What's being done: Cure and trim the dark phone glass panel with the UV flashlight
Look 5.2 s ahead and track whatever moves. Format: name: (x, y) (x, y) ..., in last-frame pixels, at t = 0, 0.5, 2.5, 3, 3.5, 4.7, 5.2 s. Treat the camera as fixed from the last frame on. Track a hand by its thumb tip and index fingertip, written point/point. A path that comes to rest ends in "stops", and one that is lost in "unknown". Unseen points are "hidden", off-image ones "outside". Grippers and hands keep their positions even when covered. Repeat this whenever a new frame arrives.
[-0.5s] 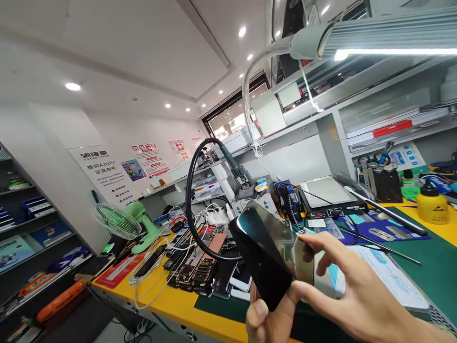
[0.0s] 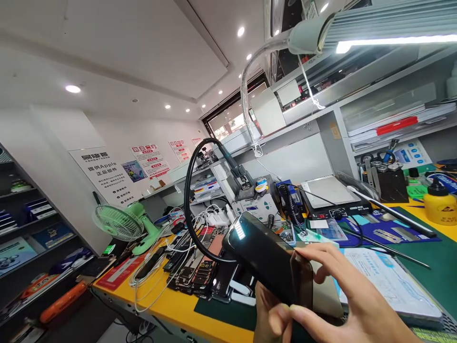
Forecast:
dark tinted phone glass panel: (271, 257) (269, 264) (267, 282) (266, 282) (247, 271) (259, 278) (265, 276)
black smartphone: (262, 264) (263, 266) (264, 284) (263, 285) (246, 273) hidden (263, 278)
right hand: (301, 294)/(297, 255) (300, 300)/(293, 256) (300, 308)/(279, 256) (301, 309)/(278, 257) (297, 312)/(276, 254) (298, 301)/(278, 258) (298, 302)/(276, 253)

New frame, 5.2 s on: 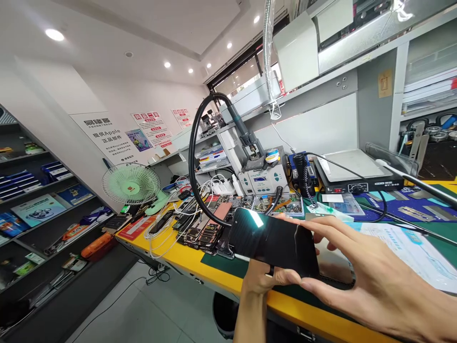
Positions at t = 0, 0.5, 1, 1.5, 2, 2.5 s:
left hand: (301, 278)/(294, 224) (305, 282)/(291, 231) (306, 283)/(294, 230) (308, 288)/(291, 223) (309, 285)/(293, 225) (285, 269)/(285, 225)

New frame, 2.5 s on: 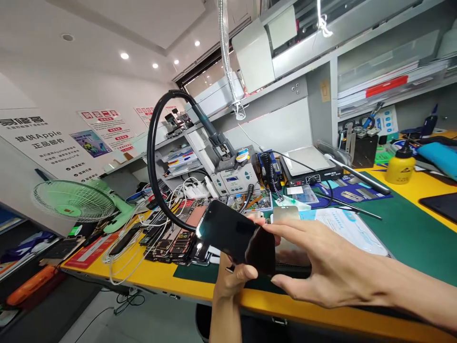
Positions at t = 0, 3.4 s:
left hand: (252, 268)/(254, 223) (262, 260)/(253, 217)
right hand: (282, 271)/(264, 226) (275, 258)/(258, 220)

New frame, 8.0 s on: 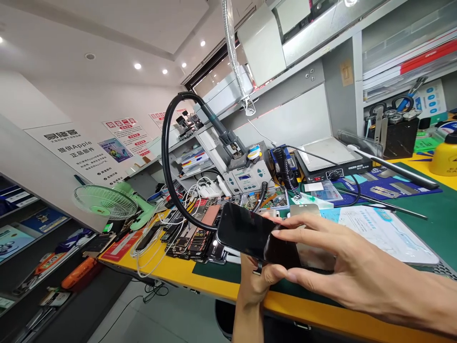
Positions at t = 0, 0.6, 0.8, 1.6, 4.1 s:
dark tinted phone glass panel: (258, 237) (260, 235) (259, 230) (292, 246) (261, 240)
black smartphone: (256, 239) (256, 237) (256, 237) (286, 250) hidden
left hand: (281, 265)/(272, 220) (281, 265)/(265, 217) (282, 256)/(267, 215) (328, 277)/(294, 221) unknown
right hand: (290, 270)/(271, 236) (295, 272)/(270, 240) (294, 269)/(269, 236) (309, 284)/(280, 206) (293, 267)/(277, 229)

